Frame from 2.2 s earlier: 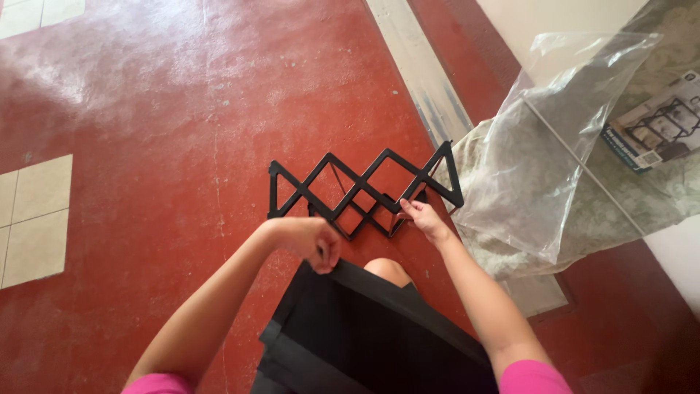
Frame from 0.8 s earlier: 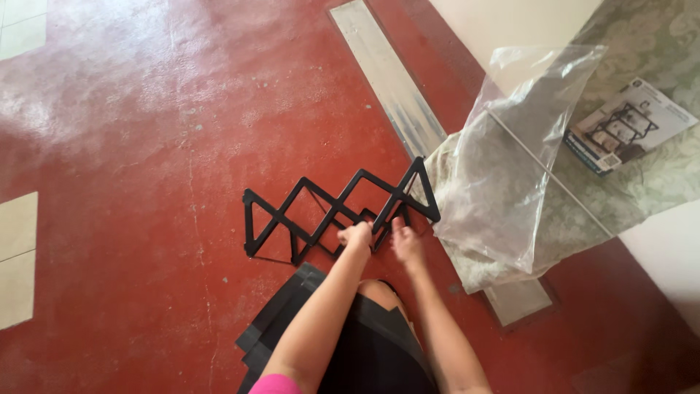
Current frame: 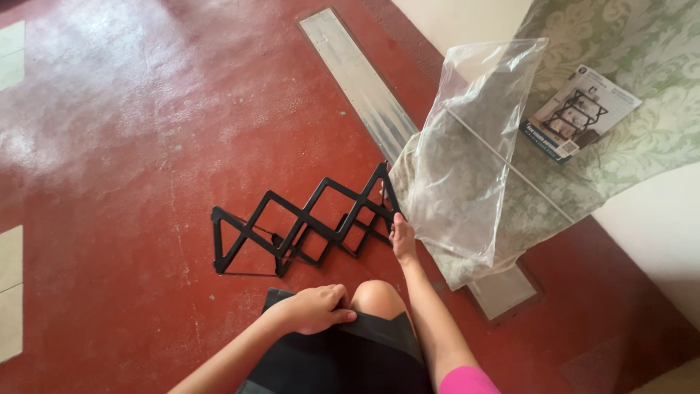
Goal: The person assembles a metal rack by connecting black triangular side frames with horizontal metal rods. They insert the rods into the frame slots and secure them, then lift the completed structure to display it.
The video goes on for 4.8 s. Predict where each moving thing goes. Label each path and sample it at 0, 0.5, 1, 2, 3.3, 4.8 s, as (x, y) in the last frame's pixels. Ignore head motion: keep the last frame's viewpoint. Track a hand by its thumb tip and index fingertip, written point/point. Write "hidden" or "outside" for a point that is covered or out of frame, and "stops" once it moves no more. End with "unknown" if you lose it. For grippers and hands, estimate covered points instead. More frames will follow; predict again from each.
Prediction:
left hand: (354, 316)/(341, 307) (373, 173)/(371, 171) (378, 164)/(375, 169) (380, 156)/(376, 162) stops
right hand: (398, 214)/(394, 230) (395, 213)/(390, 219) (398, 174)/(396, 168) (382, 163)/(378, 162) (383, 163)/(377, 162) (379, 173)/(378, 163)

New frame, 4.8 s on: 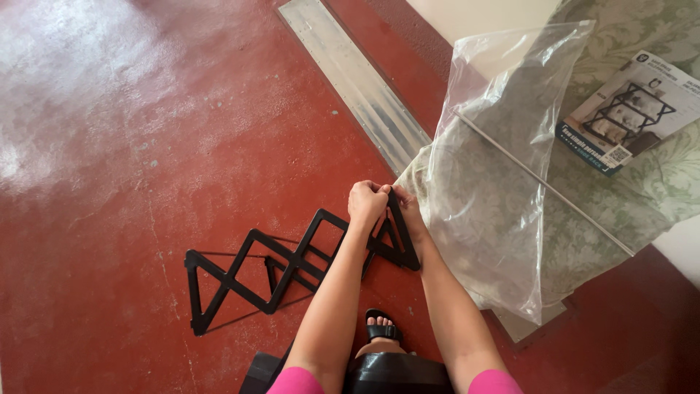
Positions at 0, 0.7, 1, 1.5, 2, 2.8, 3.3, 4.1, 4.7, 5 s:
black folding rack with metal rods: (300, 265) (286, 262) (263, 267) (322, 259) (322, 255) (320, 257) (320, 257) (332, 273) (329, 269) (288, 301)
left hand: (387, 185)/(380, 191) (365, 178)/(361, 182) (313, 170)/(313, 173) (211, 209)/(233, 212) (196, 229)/(219, 229) (196, 229)/(212, 238) (199, 230)/(213, 238) (194, 229)/(236, 243) (174, 223)/(204, 228) (126, 248)/(156, 256)
right hand: (383, 202)/(382, 191) (375, 196)/(368, 185) (335, 190)/(328, 179) (250, 223)/(254, 215) (231, 245)/(240, 240) (225, 252)/(235, 248) (226, 252)/(235, 247) (219, 263)/(228, 250) (190, 286)/(215, 277) (157, 334)/(176, 321)

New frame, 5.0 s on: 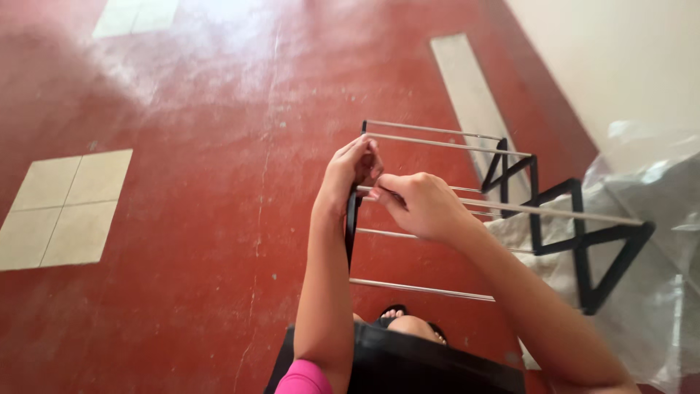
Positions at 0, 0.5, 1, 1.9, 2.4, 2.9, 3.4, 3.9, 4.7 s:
black folding rack with metal rods: (465, 213) (499, 347) outside outside outside outside outside outside outside
left hand: (363, 135)/(375, 150) (340, 206)/(362, 230) outside outside outside outside outside outside outside
right hand: (376, 193)/(382, 193) (361, 307)/(376, 302) outside outside outside outside outside outside outside

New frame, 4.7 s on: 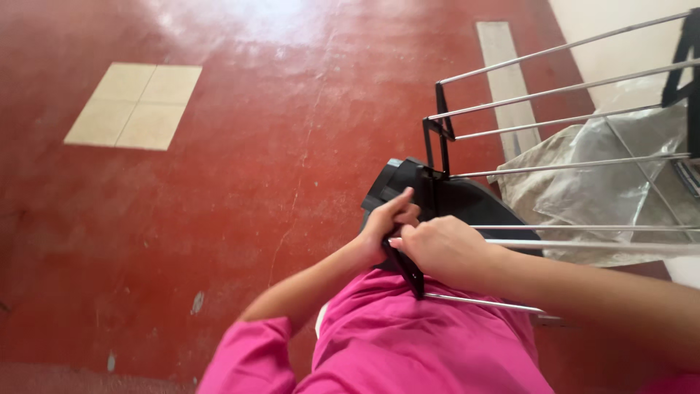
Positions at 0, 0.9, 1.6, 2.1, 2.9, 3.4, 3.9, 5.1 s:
black folding rack with metal rods: (558, 170) (536, 183) (498, 191) (484, 194) (478, 193) (460, 175) (454, 173) (470, 130)
left hand: (410, 187)/(394, 217) (362, 158)/(361, 189) (333, 149)/(332, 196) (343, 159)/(346, 210) (330, 192)/(336, 216) (333, 194)/(331, 172) (341, 177)/(353, 186) (348, 136)/(339, 152)
right hand: (395, 246)/(418, 246) outside outside/(636, 282) (698, 261)/(603, 285) (647, 280)/(613, 283) (553, 225)/(536, 217) (549, 243)/(542, 219) (584, 156)/(554, 176)

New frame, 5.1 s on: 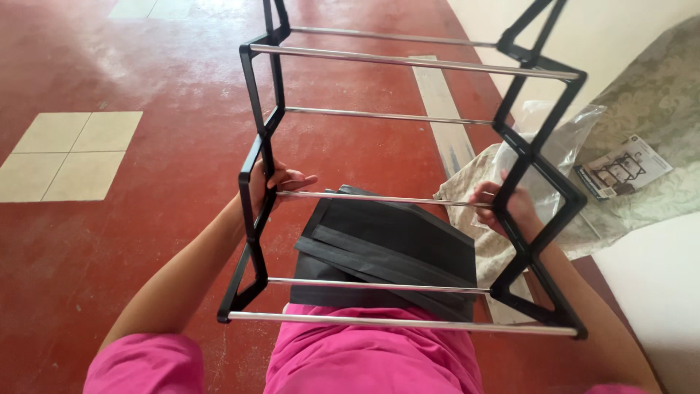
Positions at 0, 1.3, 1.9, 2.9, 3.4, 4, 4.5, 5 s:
black folding rack with metal rods: (394, 153) (403, 158) (400, 186) (402, 183) (420, 161) (423, 183) (452, 164) (452, 168)
left hand: (278, 165)/(268, 182) (258, 140)/(286, 135) (289, 122)/(287, 139) (292, 110)/(311, 125) (248, 29)/(283, 49) outside outside outside
right hand: (501, 171)/(476, 192) (501, 185)/(508, 212) (509, 133)/(494, 151) (524, 101)/(501, 135) (603, 54)/(558, 103) outside outside outside

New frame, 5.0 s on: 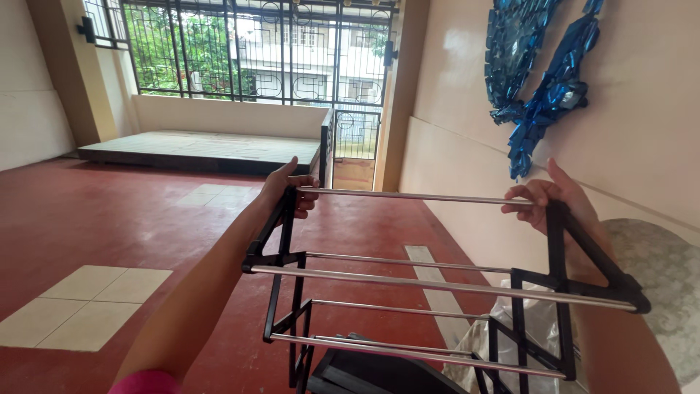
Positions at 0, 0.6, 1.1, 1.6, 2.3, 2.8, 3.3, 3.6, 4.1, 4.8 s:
left hand: (297, 155)/(314, 187) (312, 164)/(296, 186) (303, 159)/(310, 183) (318, 159)/(350, 173) (335, 171)/(348, 182) (278, 214)/(303, 237) (288, 186)/(319, 223) (299, 176)/(307, 217) (303, 180)/(296, 213) (268, 183)/(272, 179)
right hand: (554, 159)/(547, 202) (539, 171)/(556, 207) (485, 189)/(490, 192) (329, 187)/(329, 192) (322, 198)/(329, 200) (342, 187)/(352, 183) (339, 248)/(338, 246) (334, 257)/(327, 248) (325, 254)/(327, 252) (329, 248)/(336, 243)

